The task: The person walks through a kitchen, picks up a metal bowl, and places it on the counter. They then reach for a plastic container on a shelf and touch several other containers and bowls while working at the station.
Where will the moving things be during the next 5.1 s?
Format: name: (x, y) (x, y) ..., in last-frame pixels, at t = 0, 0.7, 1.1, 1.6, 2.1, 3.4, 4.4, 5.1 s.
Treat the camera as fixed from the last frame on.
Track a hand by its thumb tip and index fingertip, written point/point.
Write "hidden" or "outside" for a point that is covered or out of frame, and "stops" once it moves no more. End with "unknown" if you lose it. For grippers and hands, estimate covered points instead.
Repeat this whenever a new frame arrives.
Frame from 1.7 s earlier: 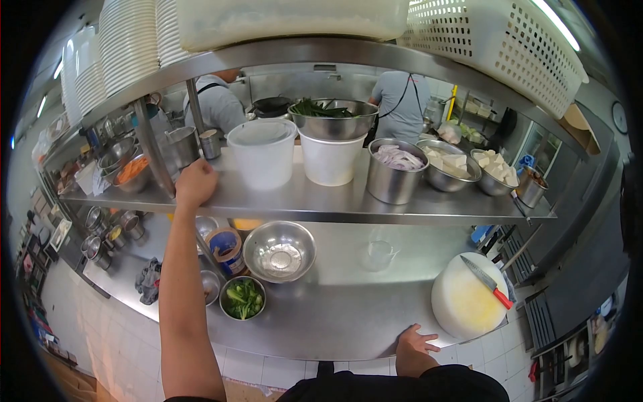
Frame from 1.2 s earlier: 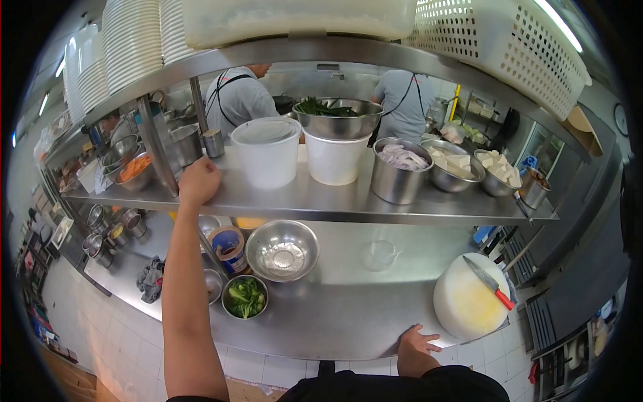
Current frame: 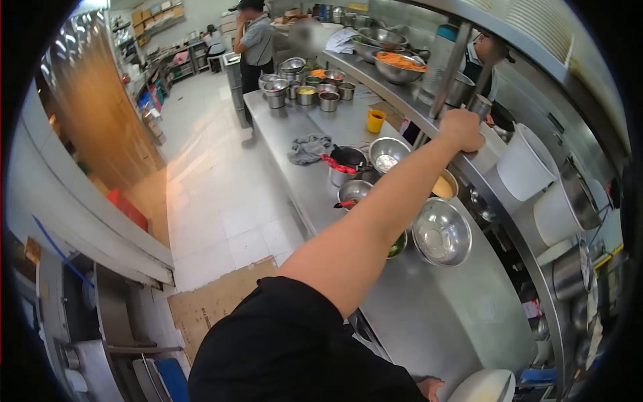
left hand: (479, 138)/(470, 130) (486, 149)/(472, 119) (487, 138)/(475, 126) (486, 137)/(473, 127) (484, 148)/(473, 128) (480, 143)/(471, 128) stops
right hand: (448, 337)/(456, 356) (444, 368)/(444, 389) (443, 388)/outside stops

